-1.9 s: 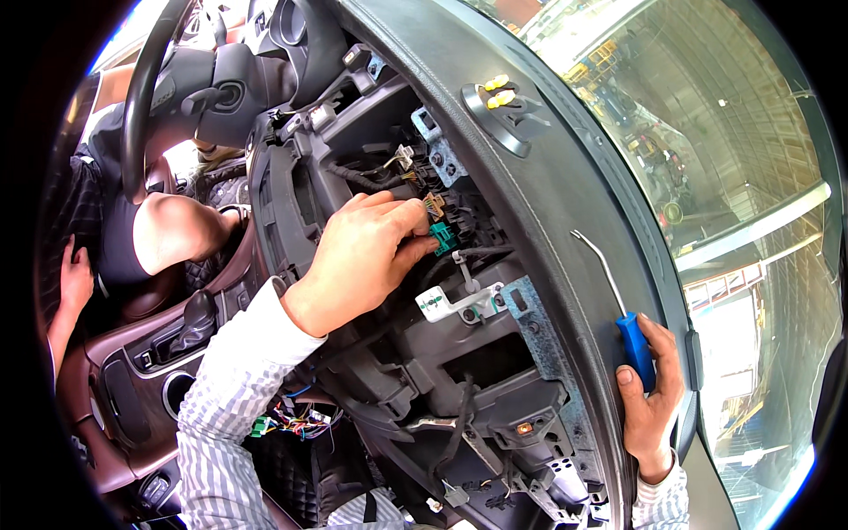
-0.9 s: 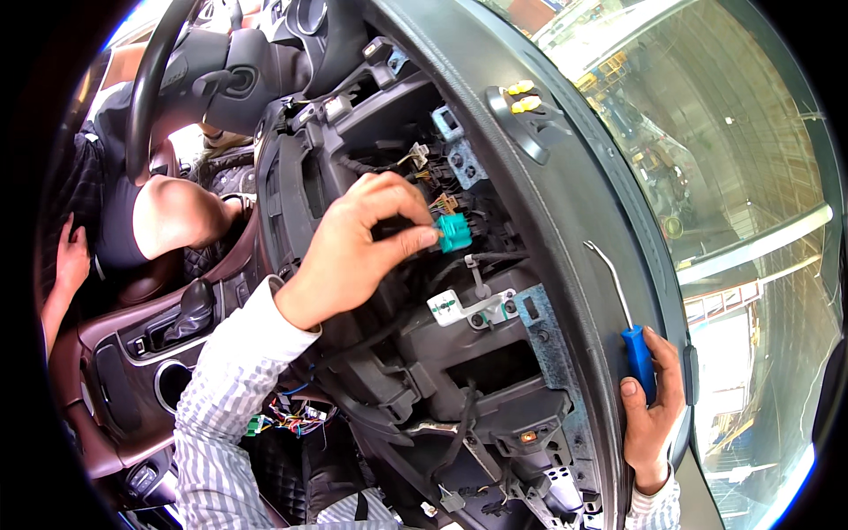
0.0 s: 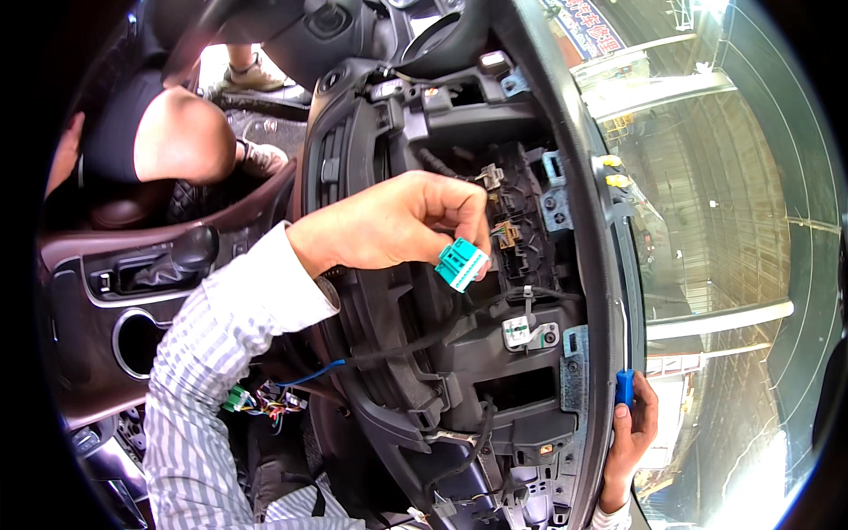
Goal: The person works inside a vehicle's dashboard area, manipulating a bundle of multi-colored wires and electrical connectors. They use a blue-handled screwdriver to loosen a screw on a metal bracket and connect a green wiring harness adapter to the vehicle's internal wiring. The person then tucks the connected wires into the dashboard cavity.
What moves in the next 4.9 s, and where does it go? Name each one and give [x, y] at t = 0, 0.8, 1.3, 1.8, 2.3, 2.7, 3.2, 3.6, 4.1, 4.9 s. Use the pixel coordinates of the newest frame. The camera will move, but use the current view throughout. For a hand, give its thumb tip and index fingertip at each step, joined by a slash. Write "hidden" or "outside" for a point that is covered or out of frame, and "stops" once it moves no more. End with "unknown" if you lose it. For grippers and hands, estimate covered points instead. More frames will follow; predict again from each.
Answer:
teal electrical connector: [460, 264] [513, 259] [510, 258] [516, 275] [471, 261] [473, 258] [490, 236] [493, 243] [467, 286] [496, 319]
multi-colored wiring harness with green plug: [265, 400] [265, 400] [265, 400] [265, 400] [265, 400] [265, 400] [265, 400] [265, 400] [265, 400] [253, 385]
left hand: [475, 263]/[456, 245] [485, 265]/[474, 257] [488, 266]/[471, 253] [497, 260]/[483, 257] [461, 266]/[467, 248] [461, 269]/[468, 254] [473, 262]/[473, 232] [472, 262]/[475, 230] [433, 272]/[450, 226] [278, 391]/[273, 382]
right hand: [622, 405]/[639, 376] [621, 405]/[638, 376] [623, 404]/[640, 375] [640, 402]/[651, 374] [626, 381]/[636, 354] [631, 383]/[643, 354] [632, 322]/[632, 303] [578, 322]/[590, 278] [449, 286]/[457, 255] [470, 308]/[491, 282]

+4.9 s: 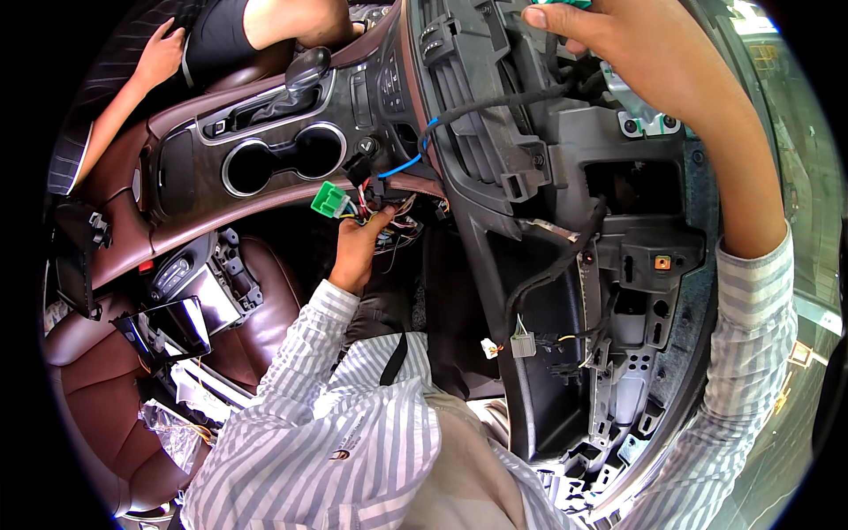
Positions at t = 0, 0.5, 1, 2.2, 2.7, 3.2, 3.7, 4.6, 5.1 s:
teal electrical connector: [563, 4] [557, 2] [564, 1] [584, 8] [612, 8] [630, 12] [638, 55] [643, 55] [622, 55]
multi-colored wiring harness with green plug: [366, 208] [350, 218] [350, 210] [377, 210] [377, 210] [374, 213] [354, 192] [374, 210] [374, 210]
left hand: [391, 213]/[388, 207] [366, 223]/[371, 220] [364, 211]/[379, 207] [373, 210]/[418, 197] [375, 210]/[421, 198] [370, 209]/[416, 195] [351, 203]/[363, 196] [616, 53]/[619, 29] [610, 57]/[600, 38]
right hand: [543, 11]/[567, 0] [540, 26]/[550, 1] [541, 24]/[546, 4] [572, 22]/outside [606, 18]/outside [618, 19]/outside [639, 12]/outside outside outside

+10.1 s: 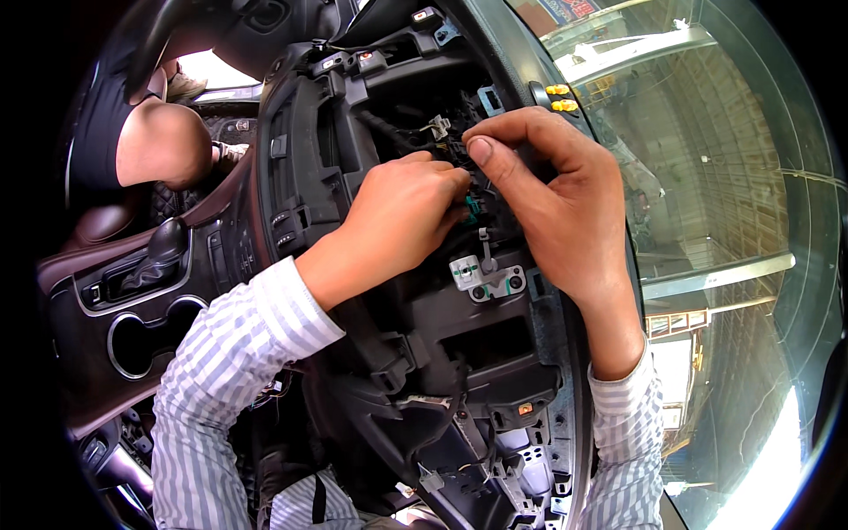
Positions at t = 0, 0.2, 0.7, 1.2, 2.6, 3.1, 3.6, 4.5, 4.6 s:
multi-colored wiring harness with green plug: [270, 388] [270, 388] [270, 388] [270, 388] [293, 378] [239, 326] [236, 346] [279, 384] [278, 384]
left hand: [459, 214]/[455, 197] [458, 210]/[455, 191] [427, 238]/[463, 211] [425, 245]/[457, 220] [311, 295]/[317, 269] [336, 289]/[330, 270] [392, 358]/[391, 335] [328, 381]/[330, 346] [328, 380]/[325, 352]
right hand: [481, 145]/[483, 139] [478, 146]/[479, 141] [480, 137]/[481, 136] [476, 137]/[478, 136] [564, 149]/[537, 152] [595, 126]/[551, 123] [584, 115]/[540, 116] [541, 108]/[513, 114] [545, 113]/[515, 114]

